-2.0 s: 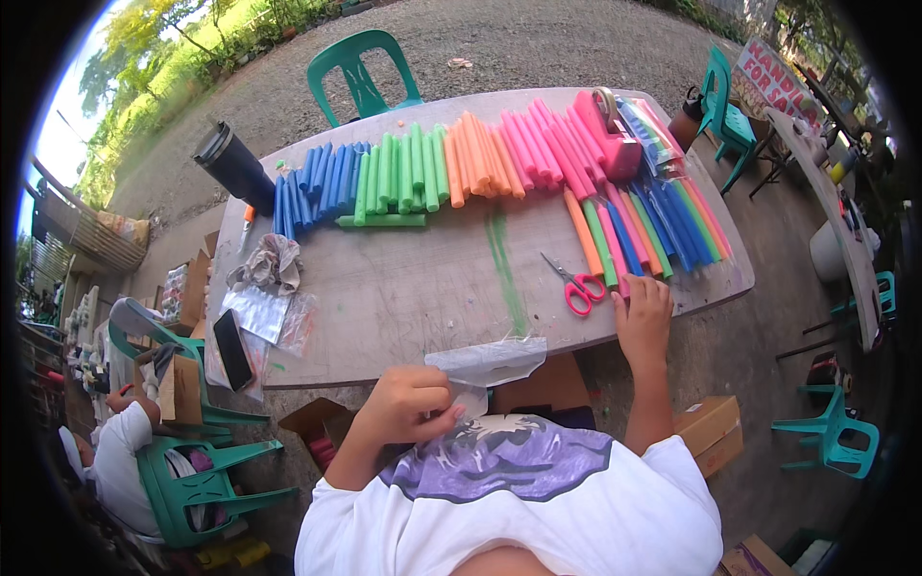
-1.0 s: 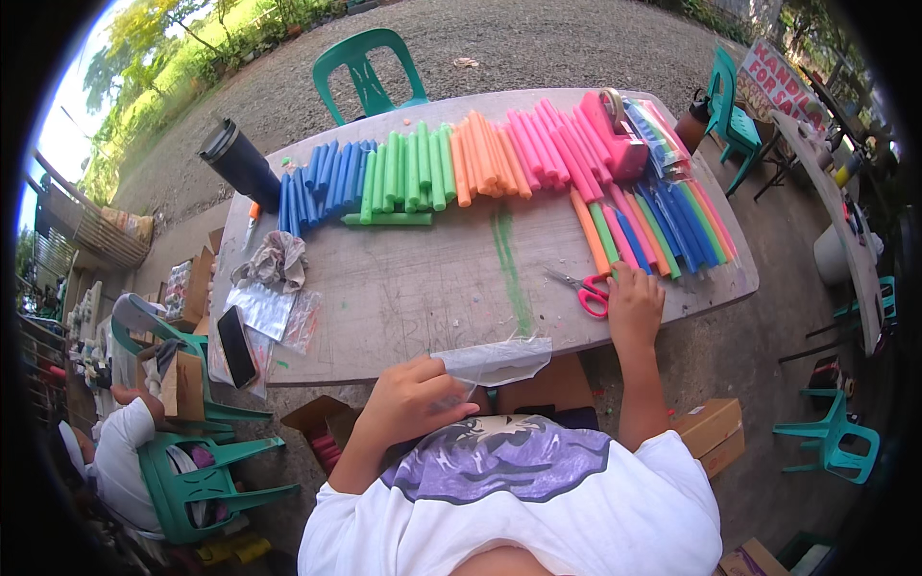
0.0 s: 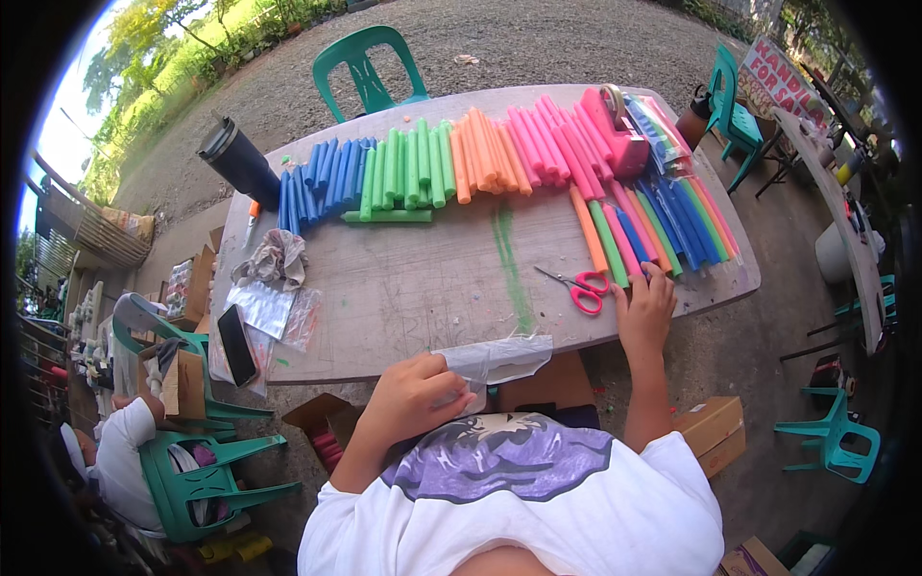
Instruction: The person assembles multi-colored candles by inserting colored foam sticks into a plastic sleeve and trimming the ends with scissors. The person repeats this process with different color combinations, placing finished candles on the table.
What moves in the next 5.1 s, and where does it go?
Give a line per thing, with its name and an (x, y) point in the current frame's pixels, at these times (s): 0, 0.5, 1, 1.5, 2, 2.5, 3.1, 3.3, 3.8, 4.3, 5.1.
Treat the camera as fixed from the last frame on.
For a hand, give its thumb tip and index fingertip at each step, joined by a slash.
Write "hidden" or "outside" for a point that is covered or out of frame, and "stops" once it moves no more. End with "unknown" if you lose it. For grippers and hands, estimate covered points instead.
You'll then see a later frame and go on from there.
pink candle: (622, 243) (618, 235) (624, 251) (656, 248) (475, 386) (460, 383) (458, 375) (458, 371) (460, 372) (477, 378) (491, 375)
orange candle: (588, 230) (588, 230) (588, 230) (588, 230) (588, 230) (597, 216) (467, 383) (461, 385) (463, 385) (481, 397) (491, 402)
green candle: (609, 245) (609, 245) (609, 245) (609, 245) (609, 245) (609, 245) (609, 245) (608, 246) (608, 285) (461, 390) (467, 383)
blue candle: (634, 239) (635, 243) (630, 253) (630, 253) (630, 253) (630, 253) (630, 253) (630, 253) (630, 253) (630, 253) (520, 379)
clear plastic sleeve: (467, 400) (473, 396) (476, 393) (463, 401) (465, 384) (458, 384) (458, 375) (461, 372) (464, 373) (475, 385) (482, 389)
left hand: (470, 399)/(455, 394) (479, 399)/(462, 394) (483, 399)/(465, 395) (474, 411)/(460, 403) (475, 412)/(466, 408) (468, 418)/(458, 409) (473, 414)/(466, 403) (471, 412)/(468, 400) (471, 410)/(472, 398) (473, 423)/(474, 412) (488, 418)/(467, 405)
right hand: (618, 287)/(632, 279) (596, 273)/(610, 258) (633, 297)/(643, 281) (704, 255)/(695, 249) (497, 385)/(488, 356) (606, 227)/(620, 216) (478, 397)/(471, 366) (611, 274)/(628, 259) (679, 287)/(671, 271) (533, 339)/(536, 305) (555, 369)/(560, 337)

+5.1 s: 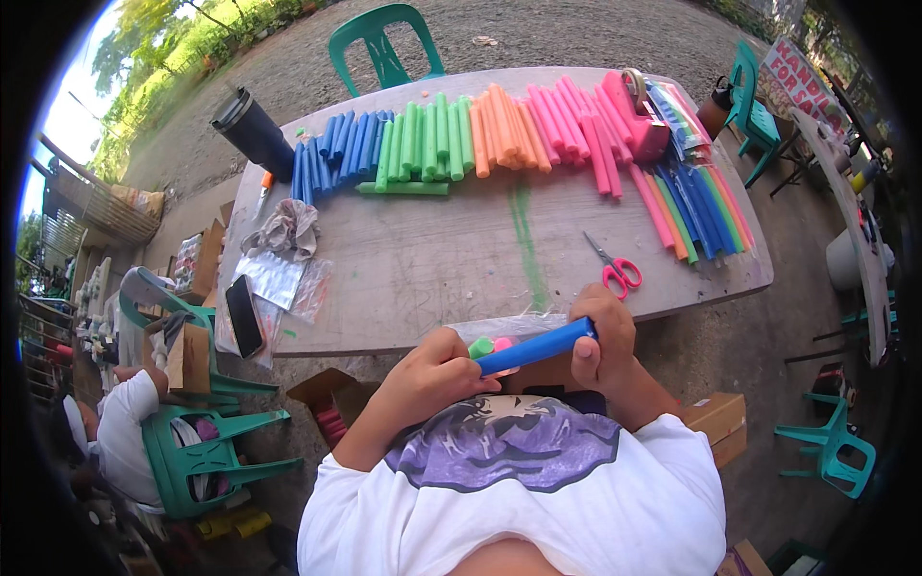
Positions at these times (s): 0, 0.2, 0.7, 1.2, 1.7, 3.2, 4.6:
pink candle: (503, 346) (499, 342) (529, 315) (541, 311) (584, 330) (728, 185) (737, 195)
orange candle: (504, 370) (498, 362) (509, 315) (525, 306) (575, 319) (720, 187) (730, 197)
green candle: (481, 348) (474, 343) (486, 315) (510, 308) (567, 307) (714, 190) (723, 198)
blue candle: (536, 347) (475, 363) (465, 317) (490, 307) (566, 291) (706, 193) (714, 201)
clear plastic sleeve: (493, 360) (486, 350) (497, 321) (514, 311) (567, 311) (715, 187) (726, 198)
left hand: (497, 390)/(476, 376) (488, 388)/(456, 378) (481, 370)/(465, 302) (465, 342)/(478, 314) (469, 336)/(479, 304) (431, 312)/(428, 285) (306, 276)/(293, 276)
right hand: (570, 341)/(575, 309) (485, 396)/(473, 316) (489, 341)/(493, 304) (523, 306)/(528, 258) (612, 294)/(610, 271) (723, 234)/(734, 197) (540, 300)/(532, 288)

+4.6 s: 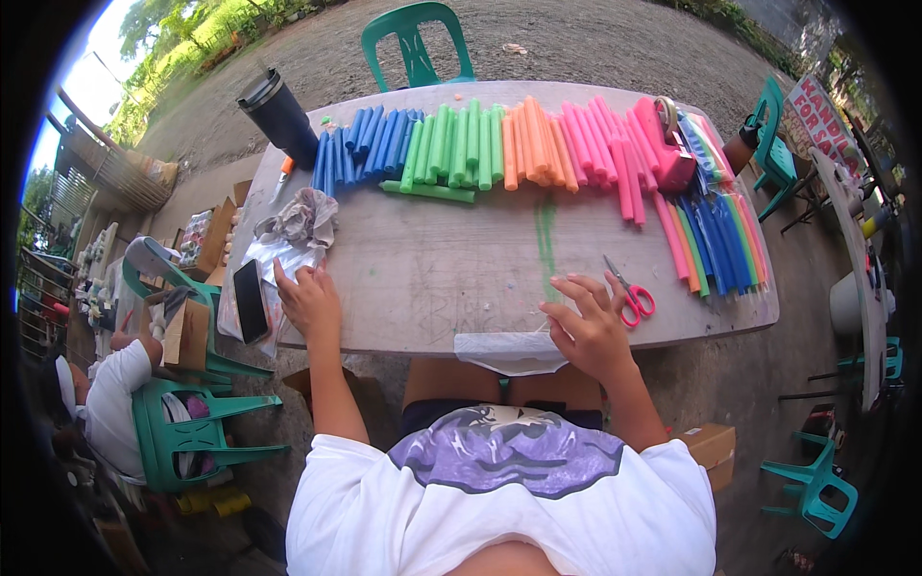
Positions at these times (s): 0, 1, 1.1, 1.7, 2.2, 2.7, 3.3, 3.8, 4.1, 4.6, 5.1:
clear plastic sleeve: (292, 265) (291, 266) (293, 266) (356, 294) (516, 350) (506, 379) (503, 398) (508, 414) (497, 408) (492, 403) (510, 412)
pink candle: (671, 238) (671, 238) (671, 238) (671, 238) (671, 238) (671, 238) (671, 238) (671, 238) (671, 238) (668, 243) (554, 372)
left hand: (319, 272)/(306, 270) (331, 277)/(302, 267) (335, 282)/(307, 271) (407, 336)/(395, 318) (448, 360)/(447, 346) (499, 369)/(514, 342) (500, 403)/(483, 392) (502, 418)/(483, 407) (497, 414)/(472, 405) (503, 409)/(495, 395) (512, 421)/(507, 407)
right hand: (555, 323)/(549, 311) (546, 328)/(540, 316) (545, 328)/(539, 316) (532, 336)/(525, 316) (561, 329)/(554, 287) (506, 370)/(511, 360) (523, 381)/(520, 374) (537, 396)/(532, 393) (572, 354)/(563, 348) (679, 272)/(688, 264) (587, 344)/(586, 339)

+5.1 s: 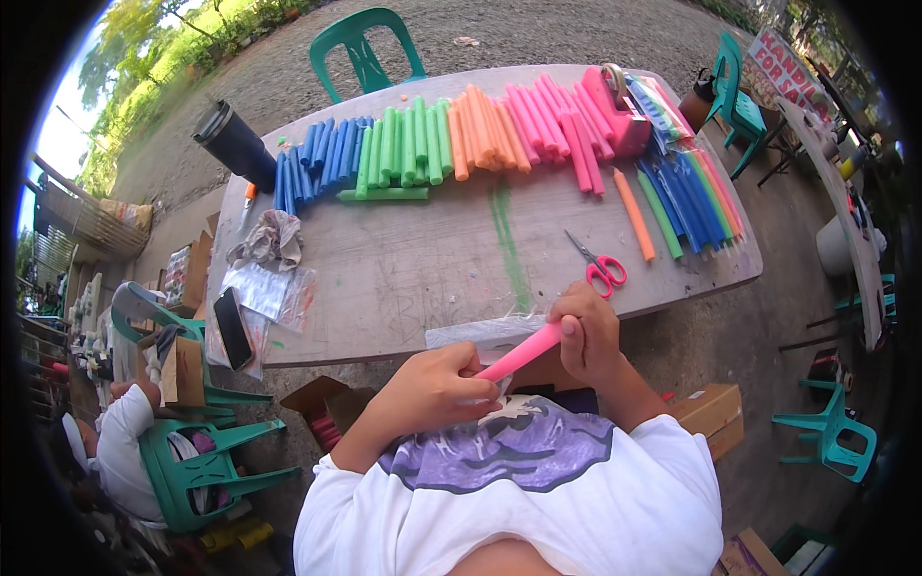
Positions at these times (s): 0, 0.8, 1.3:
clear plastic sleeve: (487, 400) (471, 376) (480, 379)
pink candle: (520, 354) (473, 362) (480, 371)
orange candle: (634, 215) (645, 238) (496, 379)
right hand: (552, 322)/(552, 317) (688, 247)/(688, 243) (510, 369)/(509, 354)

